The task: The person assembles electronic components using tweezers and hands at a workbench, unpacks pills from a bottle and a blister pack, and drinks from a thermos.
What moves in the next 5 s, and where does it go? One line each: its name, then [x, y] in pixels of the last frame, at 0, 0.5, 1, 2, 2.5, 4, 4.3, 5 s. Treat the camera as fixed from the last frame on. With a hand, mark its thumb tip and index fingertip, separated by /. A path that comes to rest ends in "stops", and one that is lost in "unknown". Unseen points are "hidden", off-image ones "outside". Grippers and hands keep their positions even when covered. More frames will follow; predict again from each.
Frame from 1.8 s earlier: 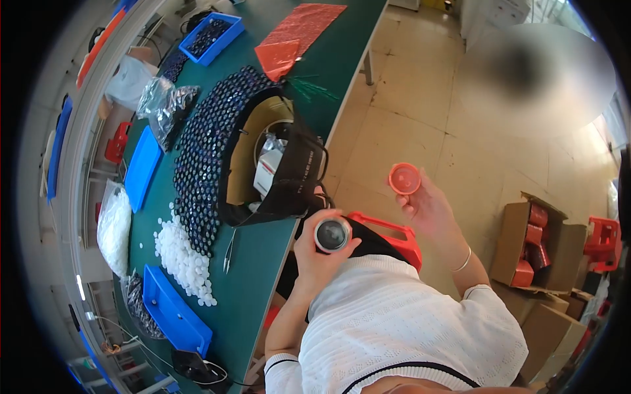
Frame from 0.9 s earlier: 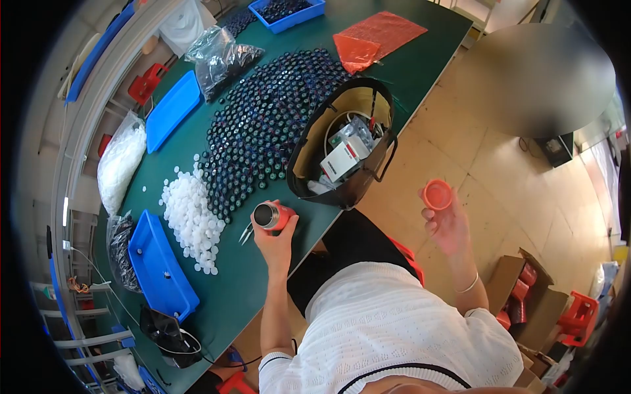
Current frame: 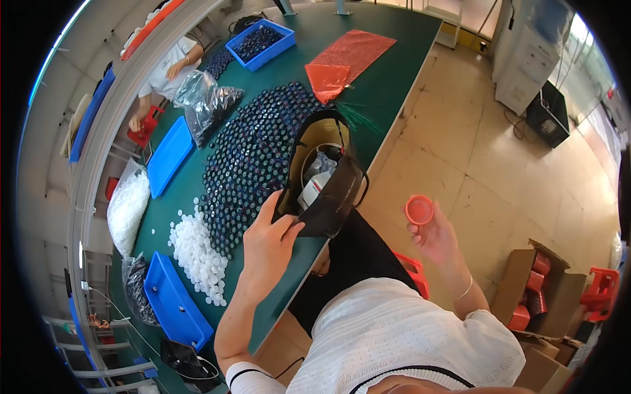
coral pink thermos lid cup: [419, 210] [441, 176] [463, 153] [426, 116] [364, 193] [360, 359] [419, 229] [384, 243]
black tote bag: [323, 175] [304, 102] [333, 3] [335, 9] stops
left hand: [297, 225]/[294, 221] [260, 77]/[256, 72] outside [278, 77]/[287, 41] [187, 243]/[154, 214] [204, 302]/[168, 281] [216, 307]/[186, 284] unknown
right hand: [437, 199]/[416, 201] [457, 168]/[439, 168] [477, 149]/[460, 144] [444, 107]/[419, 106] [393, 164]/[344, 172] [450, 338]/[299, 296] [472, 201]/[395, 203] [420, 219]/[355, 224]

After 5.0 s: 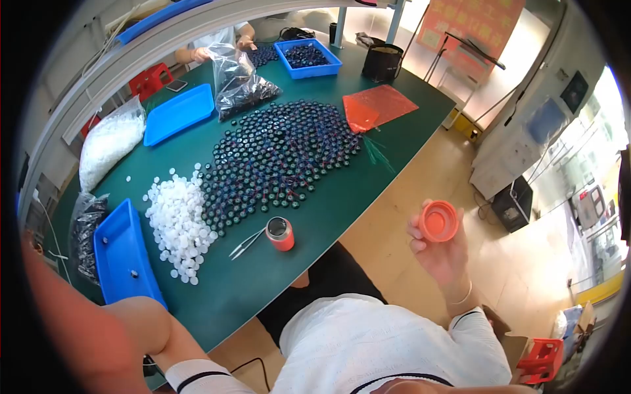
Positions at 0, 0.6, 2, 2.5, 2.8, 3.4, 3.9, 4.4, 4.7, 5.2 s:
coral pink thermos bottle: [280, 234] [280, 234] [280, 234] [280, 234] [280, 234] [280, 234] [318, 224] [371, 215] [388, 212] [391, 202]
coral pink thermos lid cup: [439, 222] [420, 221] hidden [520, 176] [392, 212] [355, 232] [362, 224] [389, 222] [403, 222] [420, 219]
right hand: [463, 208]/[424, 205] [443, 211]/[408, 206] unknown

